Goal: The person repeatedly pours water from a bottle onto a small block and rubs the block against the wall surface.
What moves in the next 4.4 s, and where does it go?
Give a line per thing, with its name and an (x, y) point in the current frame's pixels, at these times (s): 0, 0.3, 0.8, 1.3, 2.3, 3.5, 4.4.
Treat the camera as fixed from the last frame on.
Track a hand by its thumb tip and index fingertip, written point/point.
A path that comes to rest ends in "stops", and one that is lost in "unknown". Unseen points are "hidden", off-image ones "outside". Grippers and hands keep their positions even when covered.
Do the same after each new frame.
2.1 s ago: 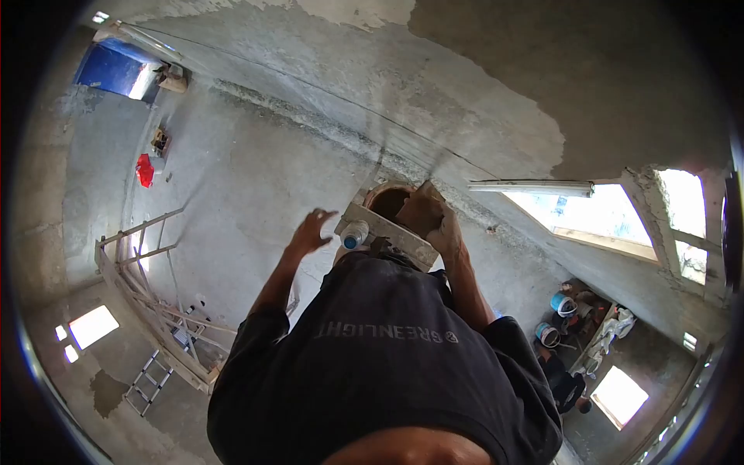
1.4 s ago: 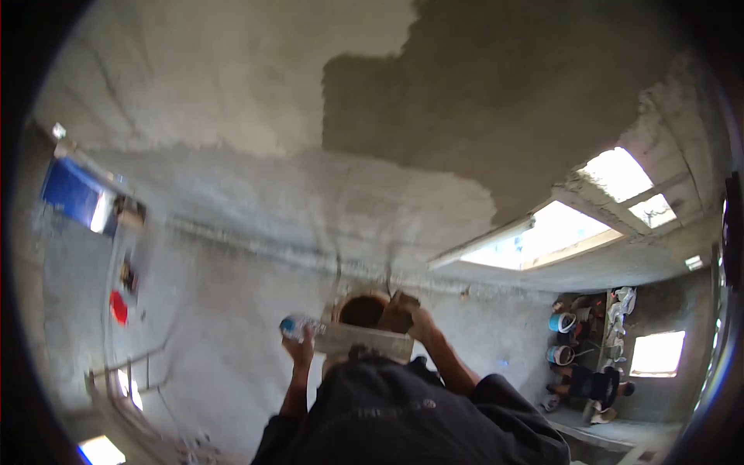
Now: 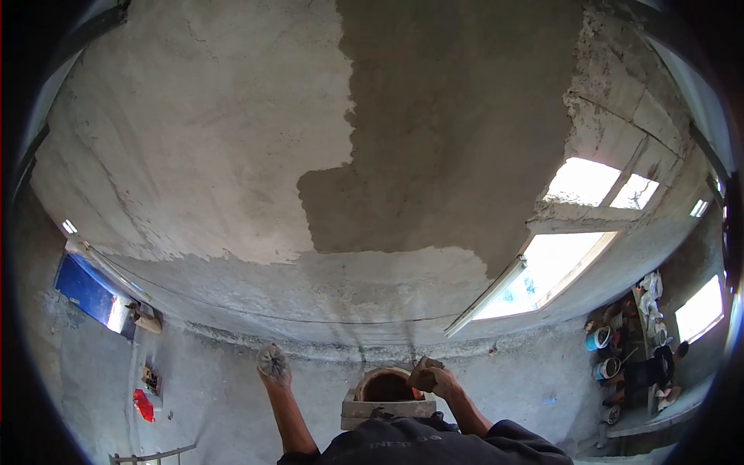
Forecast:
clear plastic water bottle with blue cap: (273, 362) (295, 362) (325, 373) (287, 377) (285, 373) (307, 376) (305, 384)
small brown sponge block: (425, 374) (423, 372) (373, 332) (328, 345) (455, 351) (465, 150) outside
left hand: (256, 349)/(263, 345) (260, 349)/(254, 347) (343, 360)/(332, 331) (298, 363)/(291, 346) (283, 356)/(268, 348) (310, 363)/(292, 354) (305, 372)/(283, 362)
right hand: (426, 368)/(423, 365) (422, 367)/(420, 363) (376, 328)/(371, 324) (323, 338)/(317, 332) (449, 345)/(453, 350) (457, 153)/(459, 141) (428, 12)/outside

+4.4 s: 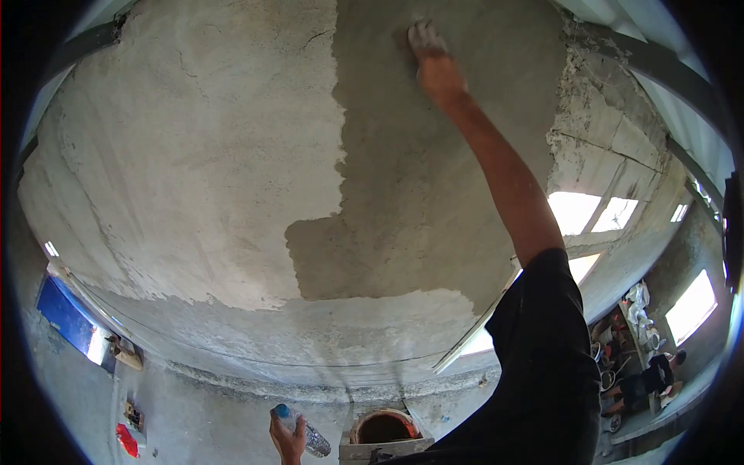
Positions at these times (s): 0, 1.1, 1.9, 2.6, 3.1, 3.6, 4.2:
clear plastic water bottle with blue cap: (302, 431) (306, 431) (306, 432) (308, 429) (309, 428) (323, 427) (323, 424)
small brown sponge block: (421, 42) (397, 81) (442, 13) (431, 31) (416, 23) (420, 18) (403, 42)
left hand: (303, 420)/(278, 411) (306, 417)/(284, 410) (310, 420)/(286, 411) (313, 418)/(288, 407) (312, 416)/(290, 407) (327, 415)/(308, 408) (329, 412)/(309, 403)
right hand: (421, 58)/(415, 34) (401, 94)/(392, 68) (427, 31)/(437, 7) (430, 50)/(426, 27) (421, 45)/(410, 17) (422, 48)/(413, 15) (405, 65)/(391, 35)

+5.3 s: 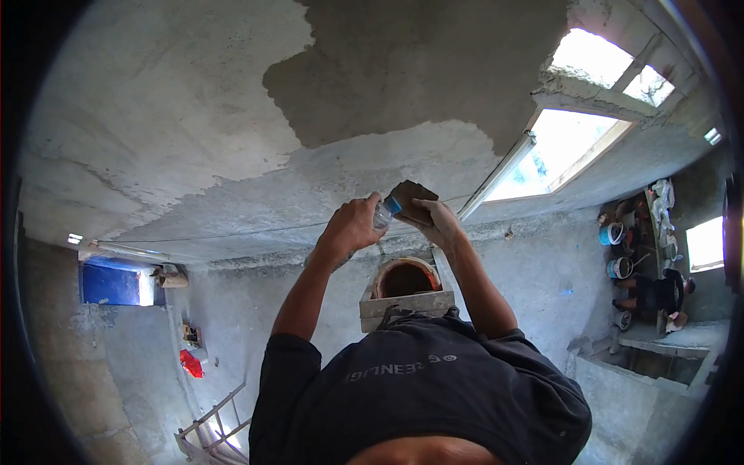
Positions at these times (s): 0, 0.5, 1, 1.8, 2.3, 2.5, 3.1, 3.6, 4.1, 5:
clear plastic water bottle with blue cap: (355, 234) (346, 219) (363, 213) (326, 264) (326, 265) (326, 266) (327, 268) (326, 273) (336, 269) (331, 274)
small brown sponge block: (413, 202) (410, 198) (419, 188) hidden outside hidden hidden hidden outside hidden
left hand: (387, 225)/(377, 201) (372, 212)/(372, 194) (390, 194)/(377, 171) (333, 243)/(315, 242) (333, 248)/(314, 246) (332, 248)/(316, 247) (336, 252)/(317, 250) (336, 257)/(318, 256) (346, 253)/(325, 250) (341, 258)/(323, 255)
right hand: (417, 201)/(406, 194) (414, 194)/(403, 188) (415, 187)/(411, 178) unknown

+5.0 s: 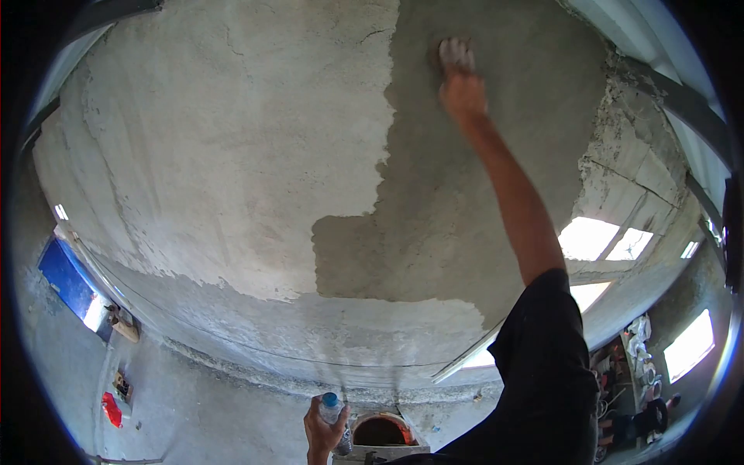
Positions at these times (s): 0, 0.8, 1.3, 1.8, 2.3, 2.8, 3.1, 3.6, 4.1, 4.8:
small brown sponge block: (453, 53) (463, 46) (466, 41) (459, 46) (459, 57) (462, 69) (476, 57) (470, 76) (472, 67) (424, 114)
left hand: (348, 408)/(330, 402) (350, 409)/(332, 402) (346, 410)/(328, 403) (348, 410)/(329, 402) (349, 409)/(331, 402) (356, 408)/(334, 393) (362, 408)/(339, 390) (366, 408)/(348, 400) stops
right hand: (450, 74)/(443, 47) (452, 65)/(457, 44) (455, 71)/(459, 47) (453, 66)/(454, 43) (454, 78)/(451, 49) (461, 93)/(457, 64) (476, 87)/(473, 55) (468, 106)/(465, 74) (471, 90)/(469, 64) (442, 132)/(421, 101)

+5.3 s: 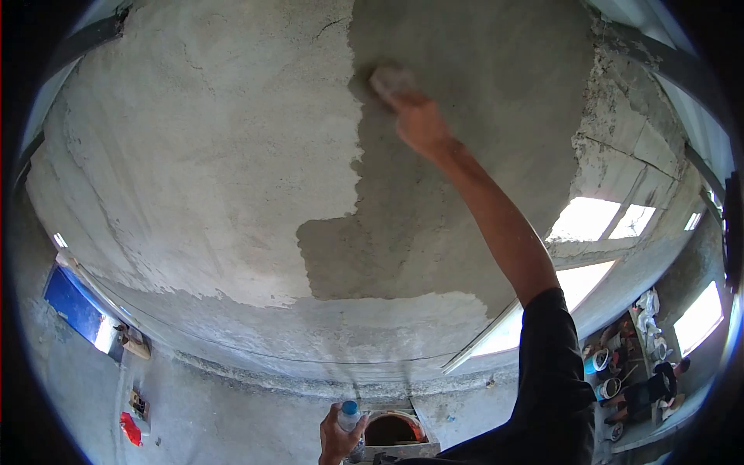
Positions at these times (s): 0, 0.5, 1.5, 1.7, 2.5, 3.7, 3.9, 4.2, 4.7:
clear plastic water bottle with blue cap: (350, 427) (351, 428) (375, 414) (391, 412) (391, 397) (396, 396) (386, 411) (371, 419) (343, 420)
small brown sponge block: (388, 83) (414, 71) (430, 408) (434, 397) (444, 386) (464, 385) (458, 404) (453, 347) (396, 30)
left hand: (366, 417)/(348, 410) (367, 419)/(349, 413) (379, 408)/(366, 392) (414, 410)/(398, 390) (428, 401)/(415, 382) (421, 396)/(408, 375) (408, 408)/(393, 388) (392, 417)/(374, 400) (361, 417)/(342, 405)
right hand: (404, 106)/(382, 78) (423, 105)/(403, 73) (430, 409)/(426, 402) (435, 399)/(429, 388) (446, 385)/(438, 379) (464, 382)/(463, 372) (455, 400)/(454, 396) (449, 344)/(446, 334) (398, 53)/(386, 21)

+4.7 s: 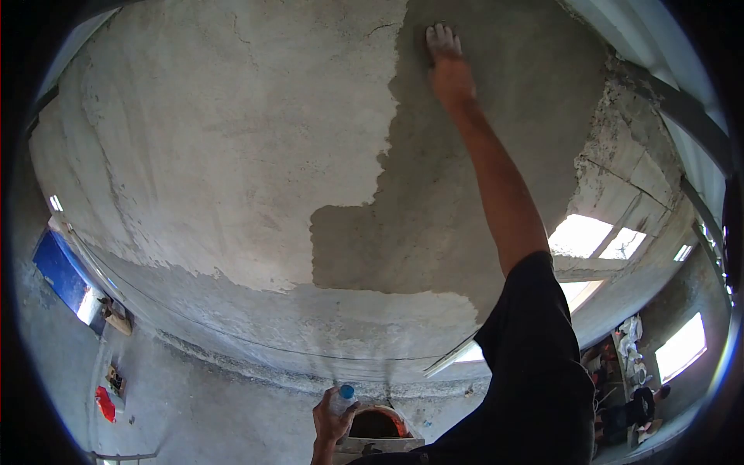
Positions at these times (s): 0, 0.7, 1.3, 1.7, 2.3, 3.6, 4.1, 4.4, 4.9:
small brown sponge block: (439, 42) (412, 112) (437, 116) (412, 97) (440, 70) (409, 86) (409, 97) (453, 72) outside
right hand: (437, 63)/(433, 33) (426, 125)/(408, 96) (439, 132)/(429, 99) (421, 116)/(412, 85) (425, 93)/(424, 59) (416, 109)/(405, 80) (427, 120)/(406, 87) (452, 96)/(437, 69) (448, 20)/outside

